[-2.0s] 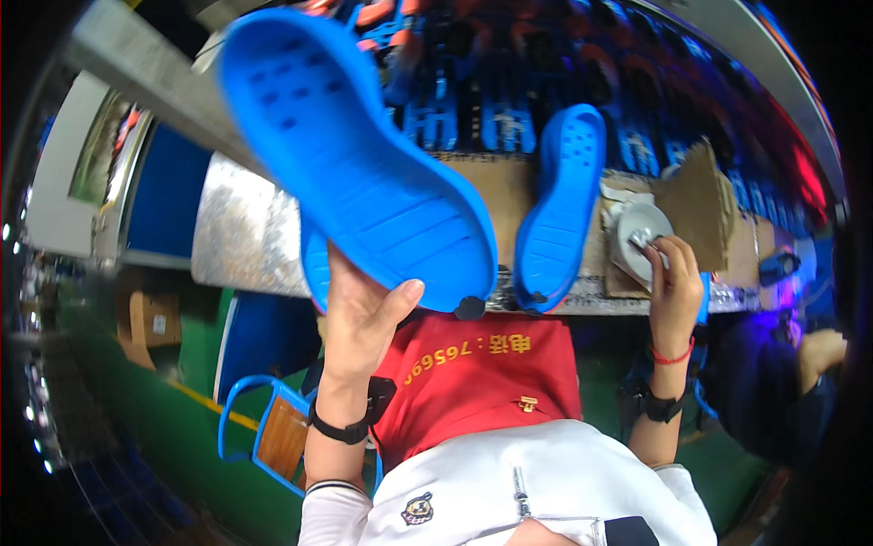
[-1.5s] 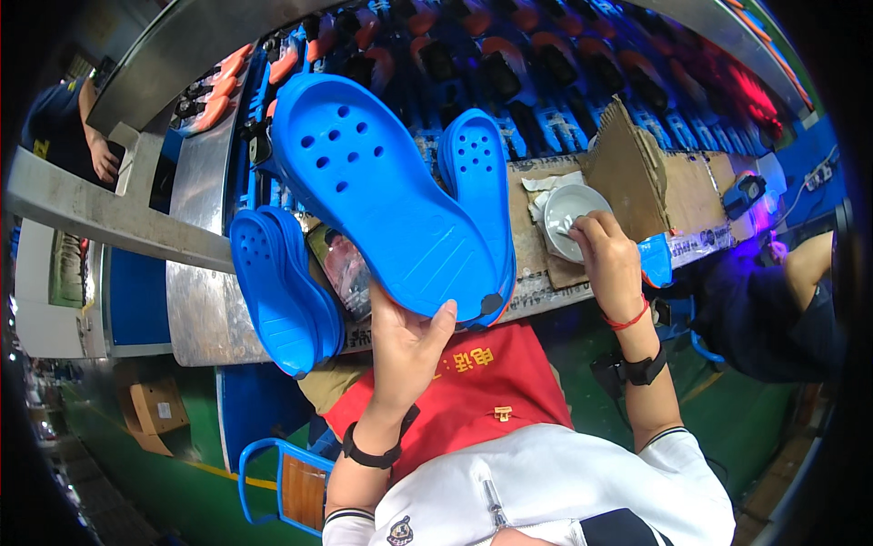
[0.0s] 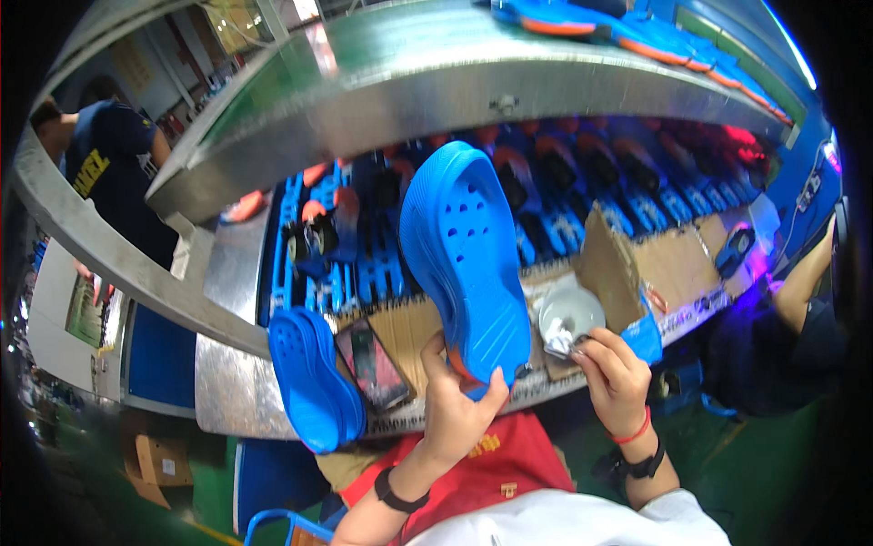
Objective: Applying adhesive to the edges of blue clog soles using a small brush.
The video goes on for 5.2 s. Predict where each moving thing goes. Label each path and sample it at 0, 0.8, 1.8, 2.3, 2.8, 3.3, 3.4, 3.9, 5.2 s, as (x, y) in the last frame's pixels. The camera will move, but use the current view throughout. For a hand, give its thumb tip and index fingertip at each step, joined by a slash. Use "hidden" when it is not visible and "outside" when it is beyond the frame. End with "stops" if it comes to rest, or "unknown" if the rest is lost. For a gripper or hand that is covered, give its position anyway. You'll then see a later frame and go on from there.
small metal applicator with white swab: (565, 345) (584, 333) (512, 382) (509, 377) (586, 344) (595, 344) (591, 341) (566, 346) (498, 389)
blue clog sole: (477, 316) (477, 316) (465, 282) (472, 276) (481, 222) (417, 12) hidden hidden hidden
blue clog sole: (306, 379) (306, 379) (306, 379) (306, 379) (306, 379) (306, 379) (306, 379) (293, 369) (442, 306)
left hand: (501, 367)/(449, 323) (456, 360)/(427, 325) (477, 380)/(447, 340) (477, 379)/(446, 340) (501, 349)/(445, 289) (435, 144)/(391, 98) (301, 311)/(257, 282) (288, 417)/(280, 399) (460, 398)/(431, 371)
right hand: (579, 355)/(586, 346) (600, 343)/(606, 336) (528, 395)/(533, 385) (528, 389)/(531, 378) (598, 356)/(605, 350) (610, 354)/(617, 348) (608, 351)/(615, 344) (581, 356)/(586, 348) (519, 398)/(521, 388)

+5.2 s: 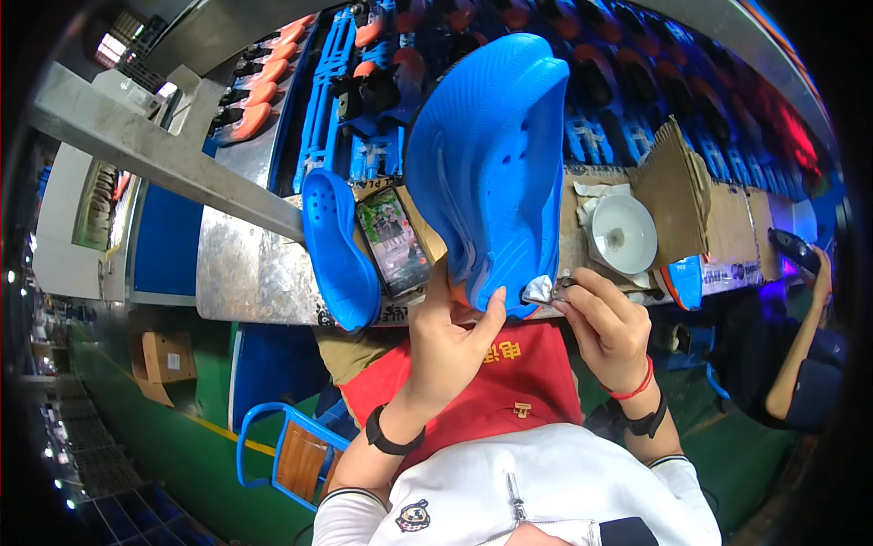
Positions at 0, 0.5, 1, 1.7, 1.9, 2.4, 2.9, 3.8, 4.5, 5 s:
small metal applicator with white swab: (543, 288) (621, 262) (627, 257) (615, 235) (613, 233) (624, 237) (586, 271) (568, 266) (643, 256) (623, 251)
blue clog sole: (491, 177) (509, 93) outside hidden hidden hidden hidden hidden hidden hidden
blue clog sole: (548, 239) (548, 239) (548, 239) (499, 166) (461, 192) (504, 172) (510, 154) (546, 148) hidden hidden
left hand: (499, 291)/(469, 253) (541, 243)/(477, 175) outside (498, 253)/(483, 222) (505, 270)/(490, 230) (527, 270)/(516, 230) (531, 263)/(515, 230) (535, 268)/(517, 226) unknown
right hand: (563, 303)/(570, 292) (636, 278)/(645, 272) (643, 274)/(652, 268) (628, 240)/(632, 236) (622, 240)/(626, 235) (636, 243)/(641, 238) (604, 286)/(614, 275) (586, 281)/(594, 270) (656, 274)/(666, 270) (640, 266)/(648, 258)

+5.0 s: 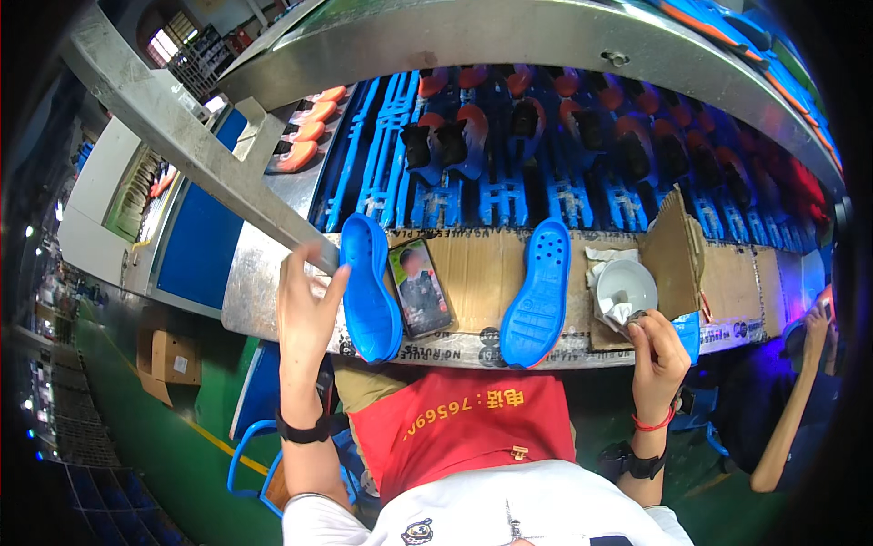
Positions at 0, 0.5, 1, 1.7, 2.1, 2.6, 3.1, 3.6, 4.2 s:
small metal applicator with white swab: (622, 314) (606, 314) (605, 306) (618, 304) (569, 337) (548, 346) (559, 330) (619, 320) (618, 307)
blue clog sole: (368, 288) (367, 287) (411, 262) (541, 254) (520, 238) (536, 235) (535, 230) (539, 54) hidden
left hand: (342, 274)/(314, 246) (339, 317)/(333, 319) (430, 337)/(401, 296) (523, 351)/(516, 306) (515, 335)/(499, 298) (518, 340)/(497, 301) (516, 332)/(494, 292) (550, 128)/(514, 97) (510, 338)/(494, 301)
right hand: (636, 328)/(644, 320) (620, 326)/(626, 318) (620, 319)/(625, 310) (630, 317)/(634, 306) (587, 352)/(593, 340) (564, 361)/(570, 351) (573, 346)/(580, 338) (632, 339)/(640, 334) (631, 322)/(637, 313)

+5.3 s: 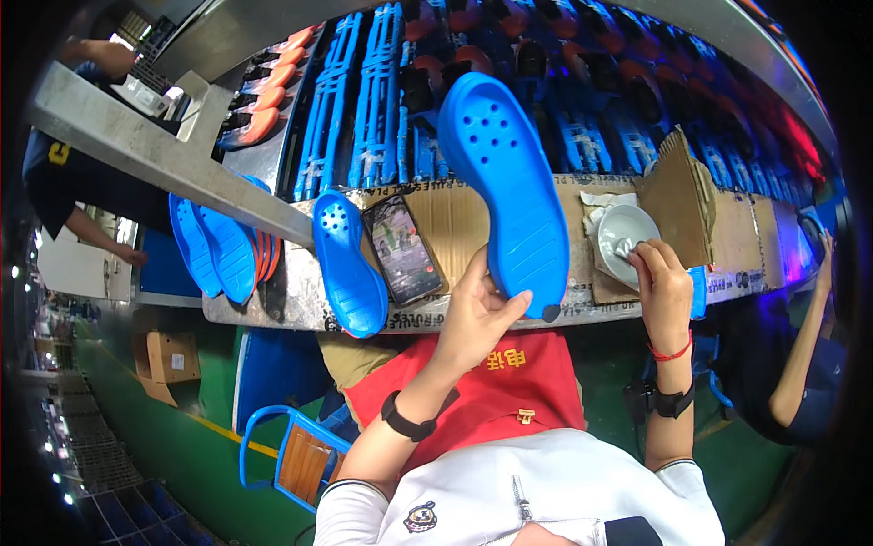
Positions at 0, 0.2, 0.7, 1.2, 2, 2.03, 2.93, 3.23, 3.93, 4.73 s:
small metal applicator with white swab: (625, 250) (630, 256) (569, 291) (560, 299) (619, 272) (623, 273) (603, 269) (599, 270) (599, 267) (623, 264)
blue clog sole: (511, 191) (513, 177) (511, 167) (526, 167) (541, 110) (552, 79) hidden hidden hidden hidden
stack of blue clog soles: (236, 250) (236, 250) (236, 250) (236, 250) (236, 250) (236, 250) (236, 250) (238, 238) (229, 308) (530, 218)
left hand: (530, 296)/(510, 242) (533, 289)/(506, 234) (525, 288)/(495, 235) (527, 293)/(500, 239) (543, 291)/(484, 216) (555, 258)/(491, 174) (236, 315)/(240, 314) (214, 276)/(248, 264) (269, 364)/(265, 341) (537, 296)/(518, 279)
right hand: (637, 256)/(642, 249) (645, 269)/(649, 261) (587, 304)/(595, 295) (578, 315)/(585, 301) (636, 292)/(645, 284) (639, 292)/(647, 284) (620, 281)/(625, 273) (614, 285)/(620, 275) (613, 281)/(619, 272) (633, 278)/(640, 271)

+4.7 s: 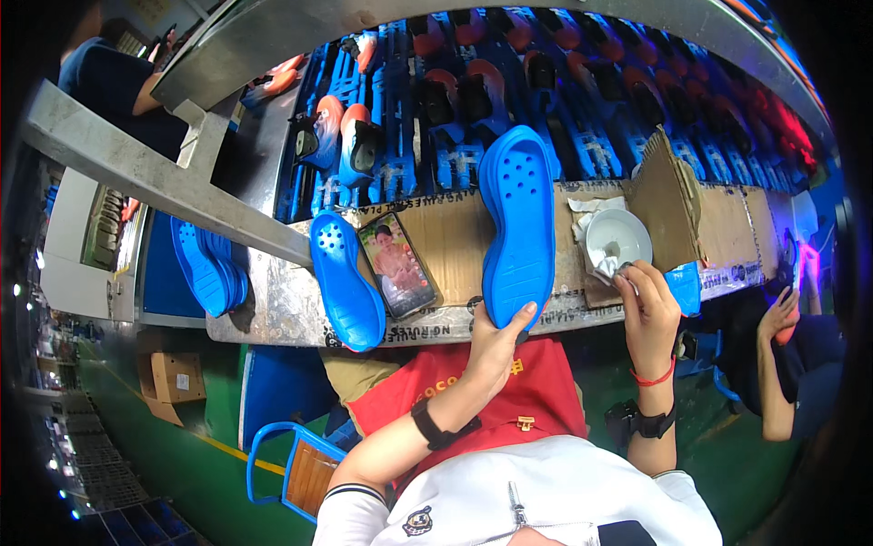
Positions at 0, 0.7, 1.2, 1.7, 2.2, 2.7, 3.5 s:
small metal applicator with white swab: (611, 268) (604, 252) (619, 264) (563, 304) (561, 304) (607, 280) (603, 276)
blue clog sole: (345, 281) (332, 279) (464, 198) (538, 187) (562, 193) (499, 167) hidden
left hand: (529, 305)/(511, 289) (320, 333)/(324, 320) (488, 306)/(467, 265) (519, 312)/(494, 265) (523, 312)/(496, 263) (508, 294)/(456, 246) (504, 276)/(463, 240)
right hand: (622, 281)/(629, 272) (612, 260)/(619, 257) (633, 280)/(638, 273) (580, 321)/(585, 308) (579, 317)/(586, 305) (626, 293)/(632, 286) (621, 287)/(627, 279)

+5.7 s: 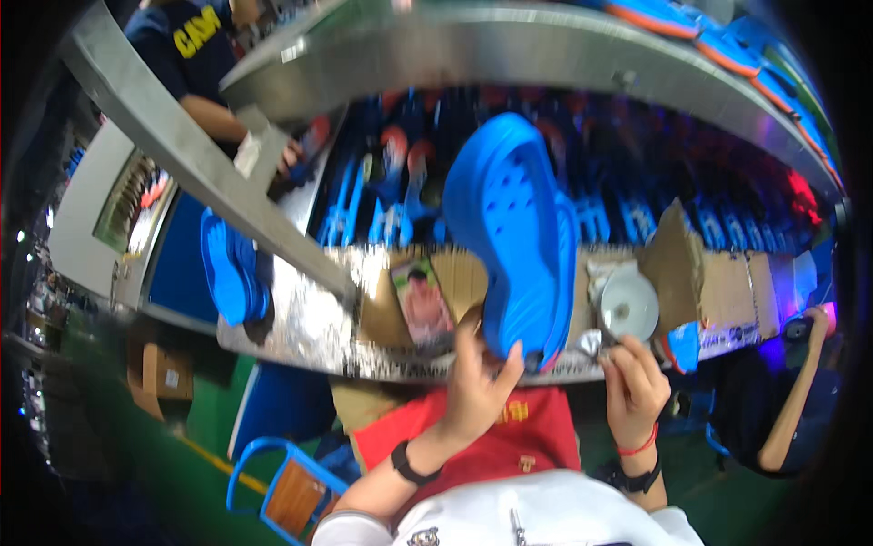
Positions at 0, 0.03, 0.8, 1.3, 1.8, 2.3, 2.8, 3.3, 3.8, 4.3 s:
small metal applicator with white swab: (593, 343) (598, 341) (619, 336) (605, 336) (609, 343) (595, 333) (600, 338) (594, 336) (584, 341) (530, 361)
stack of blue clog soles: (235, 270) (235, 270) (235, 270) (235, 265) (236, 268) (323, 358) (369, 299) (383, 322) stops
blue clog sole: hidden hidden hidden hidden hidden hidden hidden (356, 299) (401, 279) (460, 250)
left hand: (522, 354)/(485, 304) (520, 353)/(480, 304) (410, 113)/(421, 93) (217, 296)/(229, 303) (242, 297)/(257, 301) (331, 418)/(325, 390) (373, 356)/(363, 336) (338, 353)/(326, 338) (439, 365)/(418, 329) (488, 366)/(467, 335)
right hand: (604, 362)/(612, 355) (609, 359)/(618, 352) (631, 349)/(638, 342) (617, 351)/(625, 344) (620, 357)/(628, 351) (605, 350)/(613, 341) (611, 352)/(619, 344) (606, 350)/(614, 341) (595, 357)/(603, 348) (544, 377)/(551, 366)

